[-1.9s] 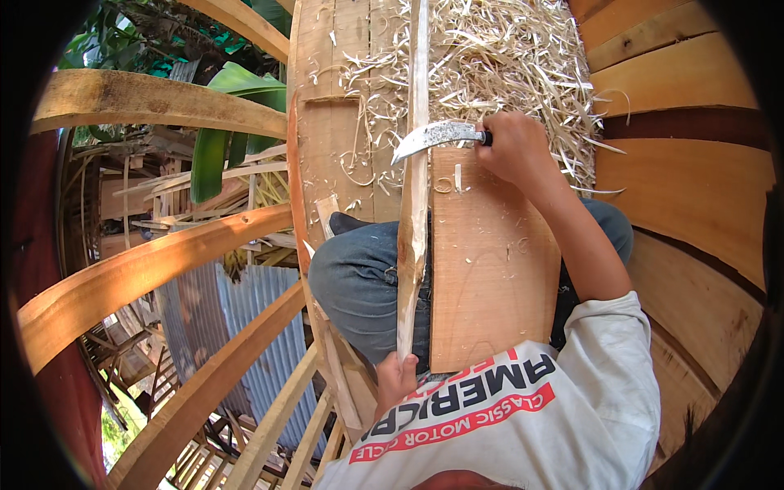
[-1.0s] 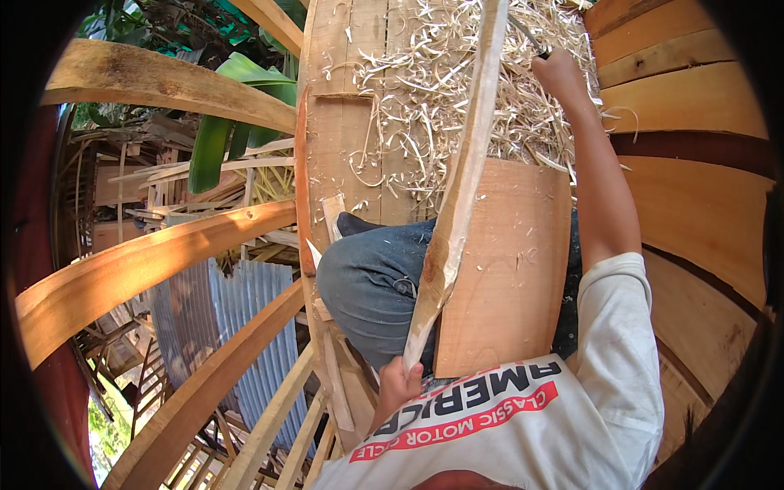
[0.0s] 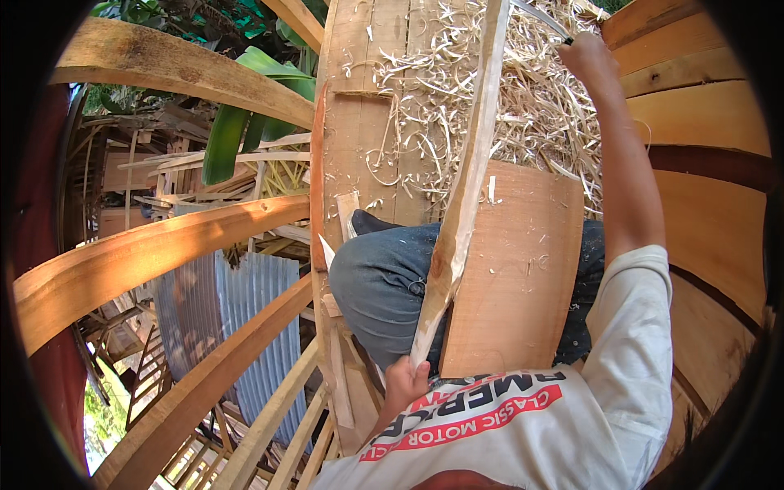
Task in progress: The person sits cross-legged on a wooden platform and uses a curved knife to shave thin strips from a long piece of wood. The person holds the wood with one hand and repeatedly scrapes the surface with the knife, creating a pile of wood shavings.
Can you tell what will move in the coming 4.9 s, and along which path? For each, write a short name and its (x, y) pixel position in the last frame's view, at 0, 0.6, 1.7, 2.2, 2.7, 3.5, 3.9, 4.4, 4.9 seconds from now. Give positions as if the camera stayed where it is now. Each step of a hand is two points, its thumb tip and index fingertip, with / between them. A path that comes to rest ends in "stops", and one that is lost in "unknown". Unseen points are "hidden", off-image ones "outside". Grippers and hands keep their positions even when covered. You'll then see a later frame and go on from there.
curved knife with dark handle: (548, 21) (514, 71) (592, 29) (475, 30) (480, 34) (515, 21) (559, 68) (587, 110) (563, 186)
long pale wooden stick: (466, 192) (452, 181) (467, 178) (443, 183) (449, 179) (463, 168) (468, 169) (471, 220) (478, 217)
left hand: (428, 359)/(418, 370) (426, 360)/(416, 369) (427, 361)/(418, 370) (428, 352)/(420, 367) (428, 347)/(420, 364) (426, 352)/(415, 367) (416, 355)/(420, 362) (402, 385)/(402, 380) (402, 381)/(397, 380)
right hand: (564, 48)/(577, 52) (544, 88)/(552, 91) (579, 43)/(582, 60) (511, 49)/(522, 49) (509, 52)/(521, 47) (542, 44)/(548, 48) (563, 98)/(562, 103) (584, 159)/(587, 149) (582, 223)/(585, 208)

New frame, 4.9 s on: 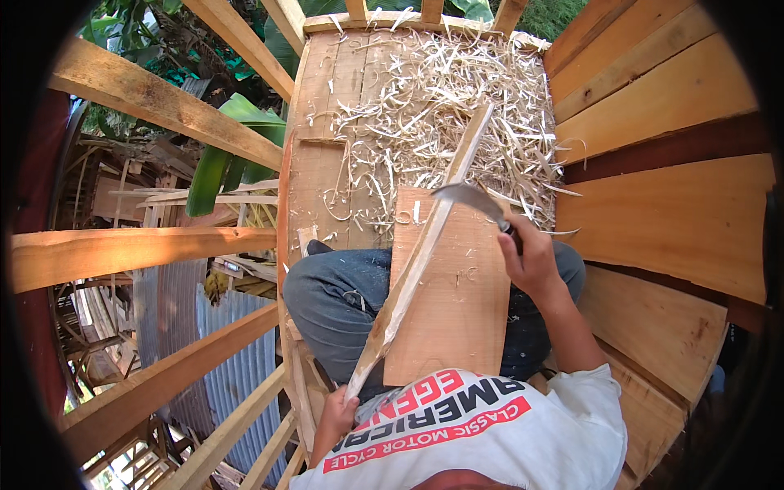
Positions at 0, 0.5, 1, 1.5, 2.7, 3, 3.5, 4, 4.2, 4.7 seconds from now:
curved knife with dark handle: (480, 201) (481, 181) (474, 193) (496, 124) (515, 150) (477, 179) (431, 241) (458, 192) (536, 132) (423, 242)
long pale wooden stick: (425, 245) (441, 251) (443, 249) (446, 252) (405, 239) (405, 240) (408, 244) (409, 245) (418, 243) (405, 240)
left hand: (357, 397)/(354, 399) (363, 400)/(355, 403) (367, 399)/(360, 400) (369, 399)/(362, 403) (347, 386)/(348, 401) (348, 385)/(347, 399) (352, 384)/(346, 398) stops
right hand: (502, 232)/(505, 219) (509, 210)/(512, 200) (514, 183)/(516, 174) (514, 156)/(518, 147) (517, 181)/(512, 191) (491, 205)/(499, 207) (449, 257)/(472, 252) (475, 205)/(499, 213) (528, 163)/(532, 184) (440, 254)/(470, 248)

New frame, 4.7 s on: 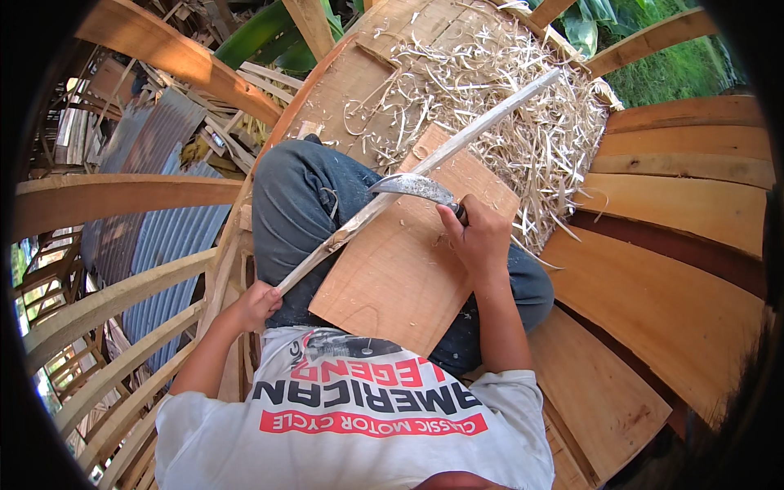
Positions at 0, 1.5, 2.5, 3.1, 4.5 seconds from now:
curved knife with dark handle: (425, 189) (592, 160) (549, 158) (499, 141) (564, 158)
long pale wooden stick: (404, 183) (421, 195) (419, 186) (407, 189) (393, 200)
left hand: (280, 288)/(265, 311) (277, 287)/(266, 310) (276, 283)/(268, 311) (272, 282)/(265, 312) (270, 272)/(264, 307)
right hand: (435, 209)/(465, 220) (566, 173)/(554, 206) (532, 174)/(534, 200) (495, 161)/(515, 189) (543, 175)/(541, 202)

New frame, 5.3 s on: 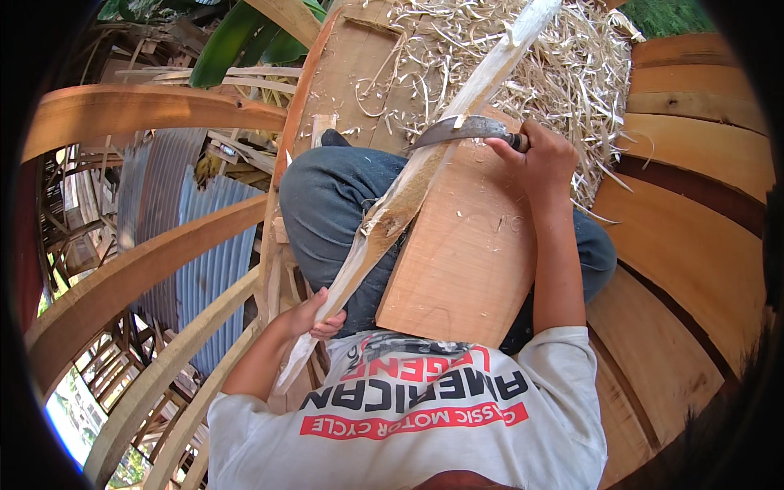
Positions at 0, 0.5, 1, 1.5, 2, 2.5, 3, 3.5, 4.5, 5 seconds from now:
curved knife with dark handle: (474, 127) (584, 70) (569, 56) (515, 83) (497, 108) (530, 53) (549, 47) (551, 41) (607, 63) (514, 83)
long pale wooden stick: (414, 181) (431, 175) (429, 160) (423, 161) (414, 153) (407, 144) (398, 144) (398, 147) (409, 144) (405, 140)
left hand: (323, 283)/(325, 324) (321, 286)/(322, 323) (319, 288)/(323, 323) (318, 286)/(324, 322) (316, 289)/(321, 320) (313, 285)/(317, 318) (310, 281)/(312, 317) (310, 279)/(311, 316) (309, 283)/(312, 317) (314, 288)/(319, 319)
right hand: (481, 142)/(528, 152) (582, 87)/(598, 126) (562, 82)/(583, 123) (547, 87)/(564, 118) (537, 89)/(557, 108) (534, 83)/(552, 93) (550, 79)/(557, 89) (552, 71)/(558, 81) (600, 82)/(580, 97) (533, 107)/(549, 124)

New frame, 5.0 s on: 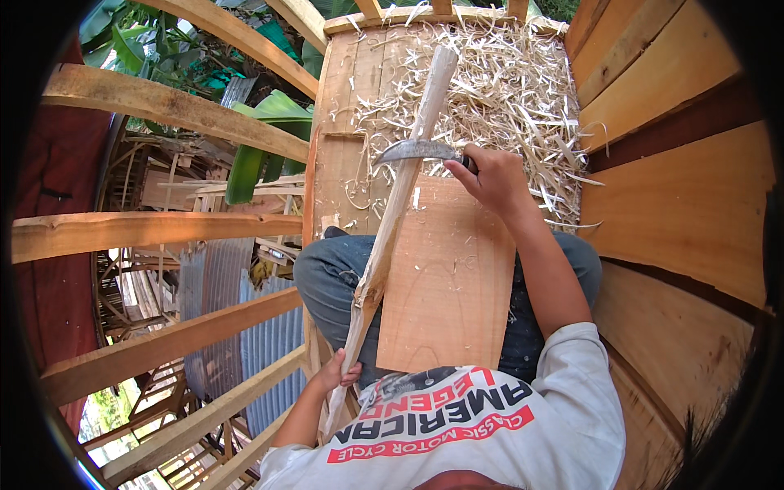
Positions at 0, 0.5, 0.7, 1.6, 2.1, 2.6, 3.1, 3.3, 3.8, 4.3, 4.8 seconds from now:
curved knife with dark handle: (429, 151) (463, 113) (519, 84) (443, 103) (537, 77) (470, 157) (447, 243) (445, 240) (450, 215) (536, 89) (450, 282)
long pale wooden stick: (392, 220) (399, 225) (410, 231) (398, 235) (420, 227) (429, 224) (441, 214) (438, 220) (428, 228) (452, 229) (455, 225)
left hand: (340, 347)/(350, 374) (345, 347)/(354, 373) (346, 347)/(356, 373) (349, 352)/(359, 378) (350, 357)/(361, 377) (363, 355)/(365, 376) (374, 357)/(366, 375) (376, 355)/(369, 375) (384, 354)/(374, 373) (389, 359)/(377, 373) (389, 364)/(373, 377)
right hand: (448, 162)/(475, 168) (472, 128)/(501, 140) (521, 106)/(530, 133) (454, 109)/(493, 119) (543, 97)/(559, 131) (476, 170)/(502, 187) (453, 254)/(488, 257) (453, 252)/(492, 252) (456, 227)/(497, 222) (531, 121)/(556, 156) (450, 289)/(485, 283)

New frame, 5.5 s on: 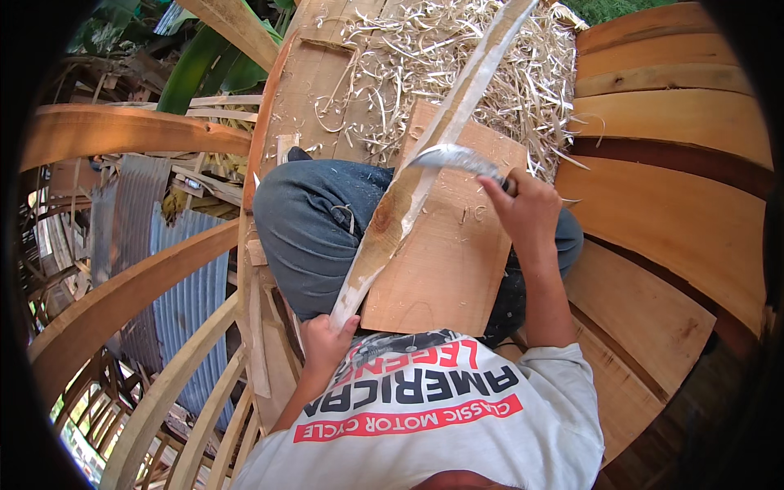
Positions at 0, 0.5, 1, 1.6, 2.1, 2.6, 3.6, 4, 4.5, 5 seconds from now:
curved knife with dark handle: (467, 160) (546, 156) (439, 216) (462, 171) (513, 145) (454, 179) (453, 196) (481, 127) (560, 81) (494, 89)
long pale wooden stick: (424, 168) (452, 177) (430, 184) (428, 172) (438, 168) (425, 164) (429, 161) (421, 158) (430, 152) (420, 148)
right hand: (485, 176)/(524, 194) (543, 181)/(551, 213) (456, 234)/(481, 232) (478, 184)/(507, 188) (514, 169)/(536, 185) (467, 192)/(500, 197) (473, 206)/(498, 219) (492, 144)/(527, 163) (560, 104)/(570, 139) (512, 112)/(538, 141)

